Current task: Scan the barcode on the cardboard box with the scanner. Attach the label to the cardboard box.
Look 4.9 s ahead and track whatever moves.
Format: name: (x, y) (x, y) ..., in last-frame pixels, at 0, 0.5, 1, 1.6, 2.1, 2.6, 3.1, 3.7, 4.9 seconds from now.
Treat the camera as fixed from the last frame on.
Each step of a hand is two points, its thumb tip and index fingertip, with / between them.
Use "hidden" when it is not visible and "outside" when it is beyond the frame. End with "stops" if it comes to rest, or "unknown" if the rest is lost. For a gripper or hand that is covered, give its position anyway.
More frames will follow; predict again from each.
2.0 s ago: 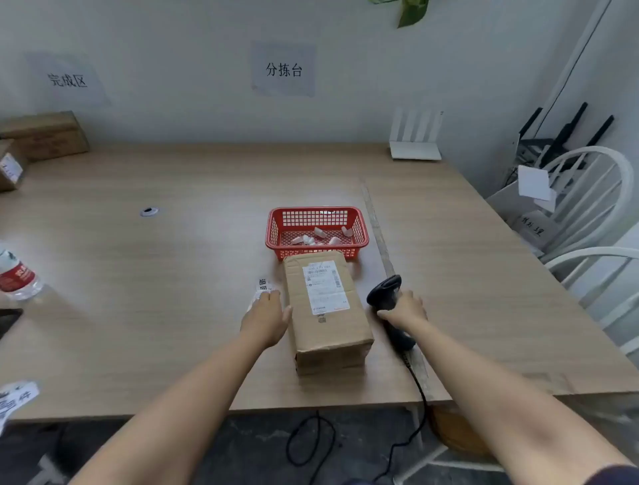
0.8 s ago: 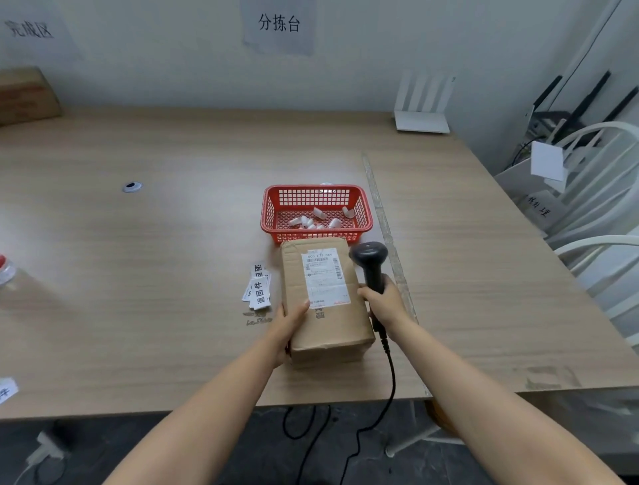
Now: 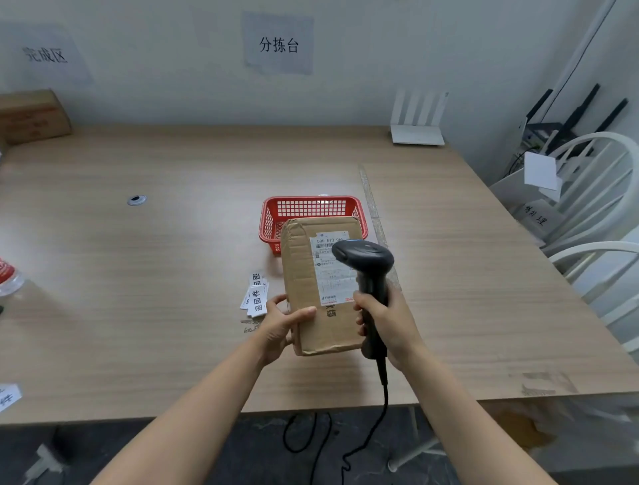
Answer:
brown cardboard box with shipping label: (326, 285) (327, 284) (325, 287) (335, 306) (331, 301) (324, 302) stops
black handheld barcode scanner: (370, 288) (372, 292) (371, 292) (395, 299) (407, 301) (401, 310) (390, 310) stops
white return label printed 退回件: (258, 300) (258, 300) (258, 300) (258, 300) (258, 300) (258, 300) (258, 300) (253, 298) (246, 270)
left hand: (314, 312)/(292, 296) (315, 310)/(293, 294) (314, 310)/(291, 297) (314, 315)/(300, 319) (307, 306)/(295, 308) (277, 320)/(274, 322) (237, 317)/(235, 313) (235, 320)/(235, 321) (246, 266)/(250, 265)
right hand: (352, 294)/(356, 293) (352, 295)/(361, 296) (351, 293)/(356, 295) (377, 297)/(382, 300) (394, 306)/(408, 299) (384, 326)/(411, 318) (261, 274)/(262, 264) (265, 303)/(263, 302) (250, 270)/(261, 246)

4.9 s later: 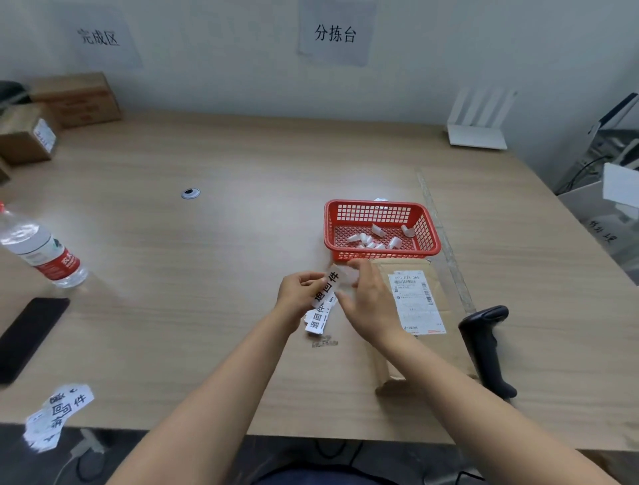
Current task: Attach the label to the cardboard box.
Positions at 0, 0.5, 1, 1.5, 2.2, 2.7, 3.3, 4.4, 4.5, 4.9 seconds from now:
white return label printed 退回件: (327, 286) (360, 255) (367, 254) (364, 250) (370, 248) (367, 249) (352, 259) (430, 241) (431, 246) (416, 248)
left hand: (326, 281)/(328, 279) (336, 264)/(341, 262) (345, 257)/(348, 256) (356, 257)/(356, 251) (357, 258)/(360, 254) (355, 259)/(359, 258) (353, 262)/(360, 266) (352, 233)/(356, 234) (362, 228)/(365, 228) (367, 208)/(367, 207)
right hand: (337, 288)/(348, 262) (377, 237)/(380, 238) (374, 254)/(379, 249) (358, 263)/(359, 252) (362, 265)/(363, 260) (363, 266)/(364, 267) (357, 264)/(355, 261) (449, 239)/(443, 244) (445, 243)/(439, 248) (429, 248)/(425, 250)

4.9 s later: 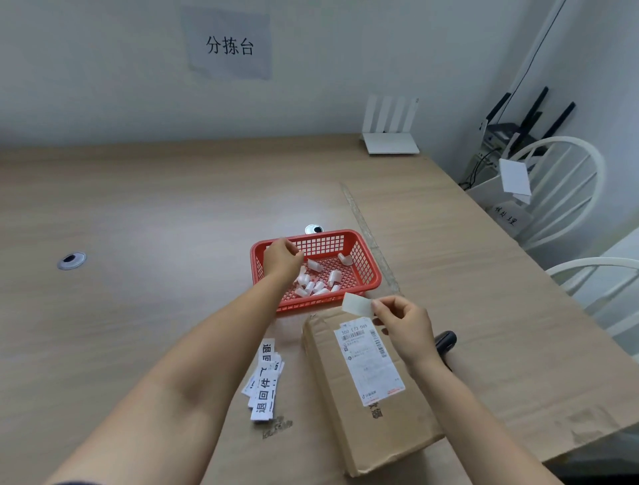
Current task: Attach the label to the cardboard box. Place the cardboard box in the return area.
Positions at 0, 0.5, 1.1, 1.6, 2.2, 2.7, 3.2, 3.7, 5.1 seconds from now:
brown cardboard box with shipping label: (371, 385) (371, 385) (371, 385) (371, 385) (371, 385) (371, 385) (371, 385) (360, 385) outside
white return label printed 退回件: (358, 305) (354, 301) (344, 302) (347, 307) (349, 315) (347, 315) (348, 316) (343, 317) outside
left hand: (297, 253)/(297, 252) (337, 288)/(347, 297) (343, 310)/(347, 312) (329, 307)/(334, 307) (335, 310)/(327, 308) (332, 312)/(323, 308) (304, 334)/(298, 321) (344, 391)/(317, 354) outside
right hand: (372, 302)/(369, 309) (361, 297)/(358, 294) (332, 329)/(342, 304) (361, 303)/(362, 303) (351, 305)/(365, 300) (353, 307)/(366, 300) (393, 339)/(395, 329) (382, 368)/(388, 347) outside

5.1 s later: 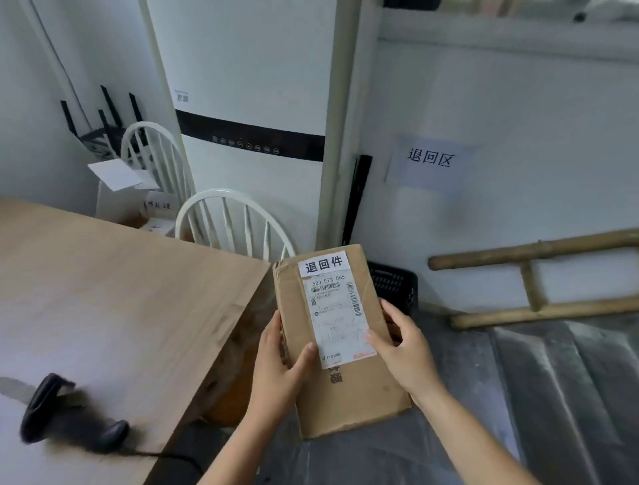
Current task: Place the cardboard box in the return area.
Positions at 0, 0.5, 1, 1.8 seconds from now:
brown cardboard box with shipping label: (339, 340) (409, 268) (408, 256) (393, 261)
white return label printed 退回件: (323, 264) (409, 218) (412, 226) (397, 245)
left hand: (318, 343)/(289, 303) (394, 259)/(377, 236) (400, 250)/(385, 243) (388, 244)/(369, 246)
right hand: (364, 331)/(376, 295) (428, 270)/(438, 252) (424, 256)/(431, 250) (418, 255)/(428, 254)

